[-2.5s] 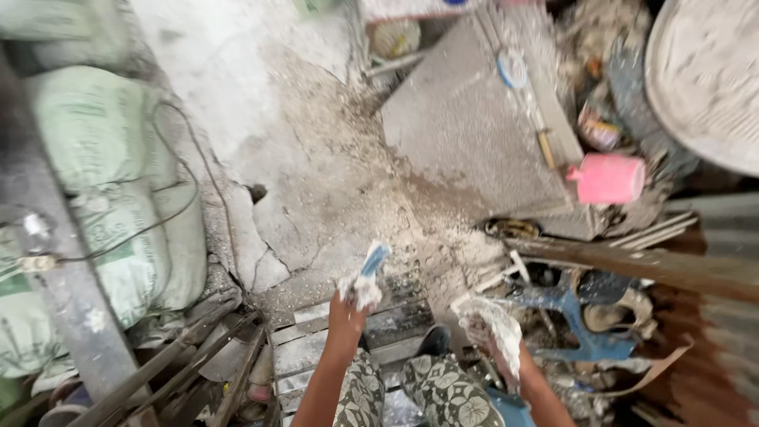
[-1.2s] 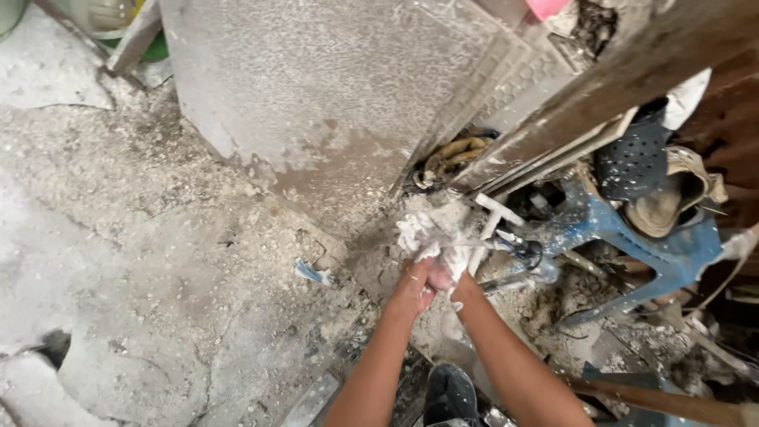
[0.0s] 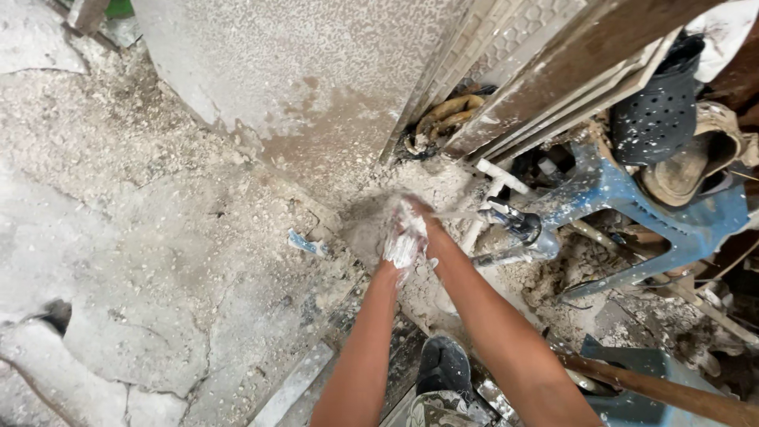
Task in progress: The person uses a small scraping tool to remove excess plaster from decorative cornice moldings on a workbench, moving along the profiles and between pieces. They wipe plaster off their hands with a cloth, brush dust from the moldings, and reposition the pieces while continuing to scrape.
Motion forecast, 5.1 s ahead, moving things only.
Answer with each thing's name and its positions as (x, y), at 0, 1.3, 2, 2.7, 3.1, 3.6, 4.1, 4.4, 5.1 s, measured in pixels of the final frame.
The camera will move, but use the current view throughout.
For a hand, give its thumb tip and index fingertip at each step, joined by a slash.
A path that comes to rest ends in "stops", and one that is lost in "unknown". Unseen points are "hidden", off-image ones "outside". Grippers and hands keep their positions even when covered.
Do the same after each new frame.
small blue plastic scraper: (306, 244) (306, 244) (306, 244) (306, 244) (306, 244) (306, 244) (306, 244) (306, 244) (398, 225)
left hand: (428, 215)/(417, 187) (432, 183)/(425, 183) (396, 219)/(387, 213) (410, 180)/(400, 168) (414, 181)/(415, 189) (415, 199)/(421, 187) (339, 230)/(337, 211) (316, 240)/(320, 228) (414, 222)/(412, 219)
right hand: (395, 181)/(384, 197) (391, 220)/(423, 184) (387, 162)/(374, 170) (403, 148)/(391, 155) (398, 202)/(396, 203) (395, 195)/(395, 201) (396, 203)/(409, 207) (406, 220)/(410, 212) (414, 238)/(415, 231)

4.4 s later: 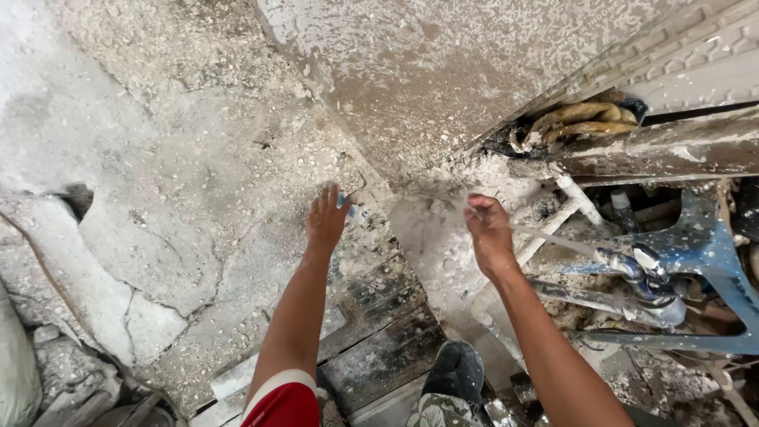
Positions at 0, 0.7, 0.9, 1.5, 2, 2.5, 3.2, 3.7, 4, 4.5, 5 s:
small blue plastic scraper: (344, 203) (455, 215) (470, 216) (478, 226) (476, 224) (494, 209) (472, 223) (465, 236) (472, 221) (476, 222) (474, 205)
left hand: (349, 198)/(356, 186) (468, 214)/(463, 209) (482, 200)/(472, 204) (480, 187)/(486, 204) (458, 183)/(481, 197) (467, 191)/(454, 185) (452, 185)/(477, 201) (458, 185)/(472, 196) (465, 184)/(478, 194) (459, 183)/(469, 194) (439, 194)/(448, 195)
right hand: (461, 209)/(471, 203) (461, 232)/(463, 224) (466, 226)/(471, 219) (469, 220)/(472, 218) (466, 219)/(468, 217) (475, 192)/(478, 189) (469, 221)/(469, 220) (463, 224)/(464, 229) (469, 216)/(472, 211) (467, 217)/(456, 221) (466, 188)/(458, 197)

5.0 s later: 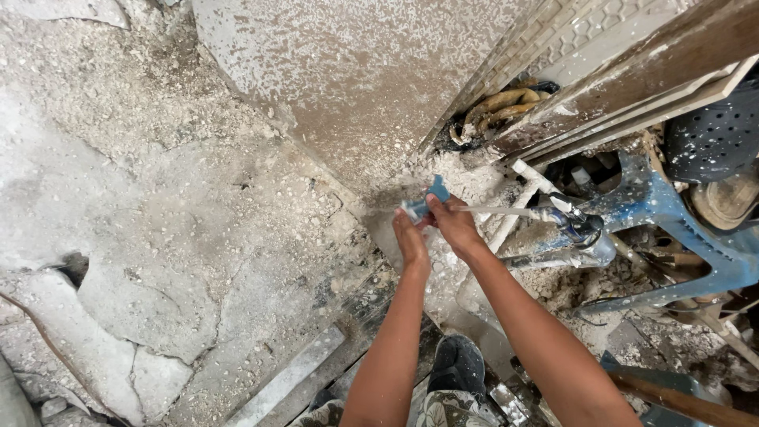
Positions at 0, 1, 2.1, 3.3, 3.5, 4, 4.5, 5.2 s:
small blue plastic scraper: (427, 202) (438, 217) (437, 217) (449, 228) (448, 216) (446, 185) (540, 217) (553, 217)
left hand: (400, 201)/(412, 202) (424, 190)/(429, 190) (413, 208)/(411, 208) (545, 196)/(547, 175) (503, 193)/(492, 174) (455, 194)/(450, 197) (531, 225)/(532, 205) (537, 215)/(538, 198)
right hand: (424, 190)/(419, 201) (437, 213)/(434, 217) (441, 180)/(441, 198) (485, 197)/(461, 199) (489, 199)/(461, 197) (455, 251)/(455, 249) (531, 248)/(588, 183) (534, 230)/(569, 189)

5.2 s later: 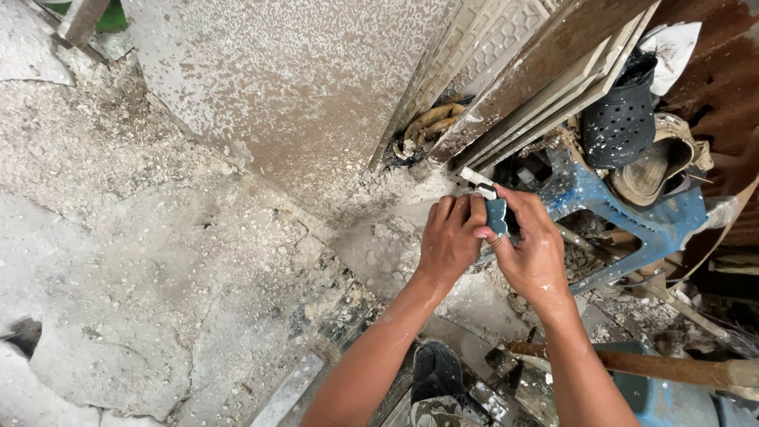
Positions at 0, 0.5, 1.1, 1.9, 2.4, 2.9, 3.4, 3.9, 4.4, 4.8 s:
small blue plastic scraper: (495, 216) (489, 215) (454, 180) (436, 212) (472, 221) (478, 224) (471, 216) (475, 224) (478, 223) (467, 222)
left hand: (481, 216)/(478, 200) (476, 218)/(471, 194) (457, 187)/(456, 180) (442, 207)/(440, 190) (480, 230)/(470, 217) (484, 234)/(475, 223) (482, 225)/(472, 222) (483, 232)/(479, 229) (493, 230)/(476, 222) (478, 232)/(465, 225)
right hand: (476, 229)/(500, 188) (467, 232)/(494, 185) (477, 210)/(497, 185) (462, 254)/(465, 250) (483, 254)/(508, 182) (461, 245)/(497, 189) (463, 237)/(498, 193) (465, 249)/(495, 188) (474, 239)/(503, 195) (467, 239)/(502, 196)

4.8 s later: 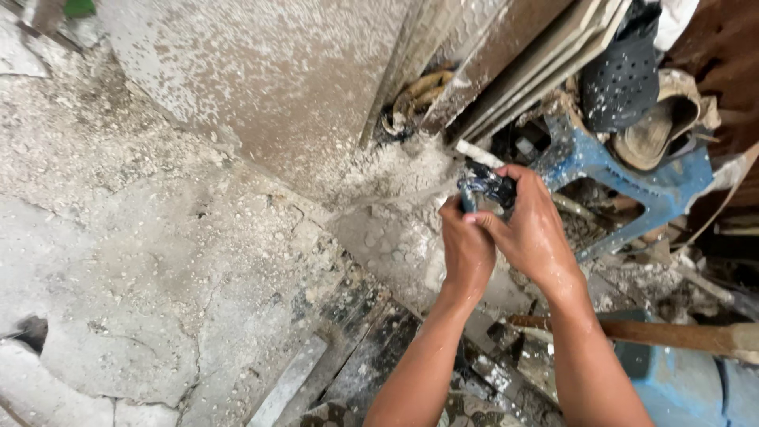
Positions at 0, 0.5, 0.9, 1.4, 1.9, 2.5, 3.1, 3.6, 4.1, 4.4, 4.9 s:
small blue plastic scraper: (467, 198) (427, 193) (406, 194) (420, 174) (412, 249) outside hidden hidden hidden hidden hidden
left hand: (478, 208)/(465, 201) (434, 197)/(437, 194) (403, 212)/(391, 185) (423, 193)/(406, 157) (495, 201)/(479, 231) outside/(245, 417) unknown
right hand: (467, 216)/(503, 168) (495, 207)/(518, 181) (412, 245)/(412, 233) (409, 174)/(397, 180) (395, 219)/(401, 225) (185, 308)/(227, 293) unknown

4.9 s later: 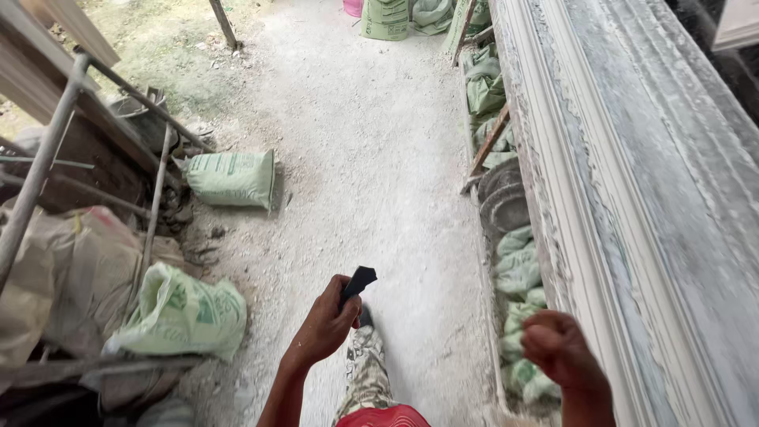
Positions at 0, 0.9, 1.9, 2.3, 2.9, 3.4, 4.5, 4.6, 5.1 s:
small blue plastic scraper: (357, 283) (447, 115) (512, 19) outside outside outside outside hidden hidden
left hand: (358, 297)/(358, 292) (443, 111)/(446, 117) outside outside outside outside outside outside outside
right hand: (531, 329)/(552, 341) (459, 137)/(453, 141) (524, 32)/(520, 37) outside outside outside outside outside outside

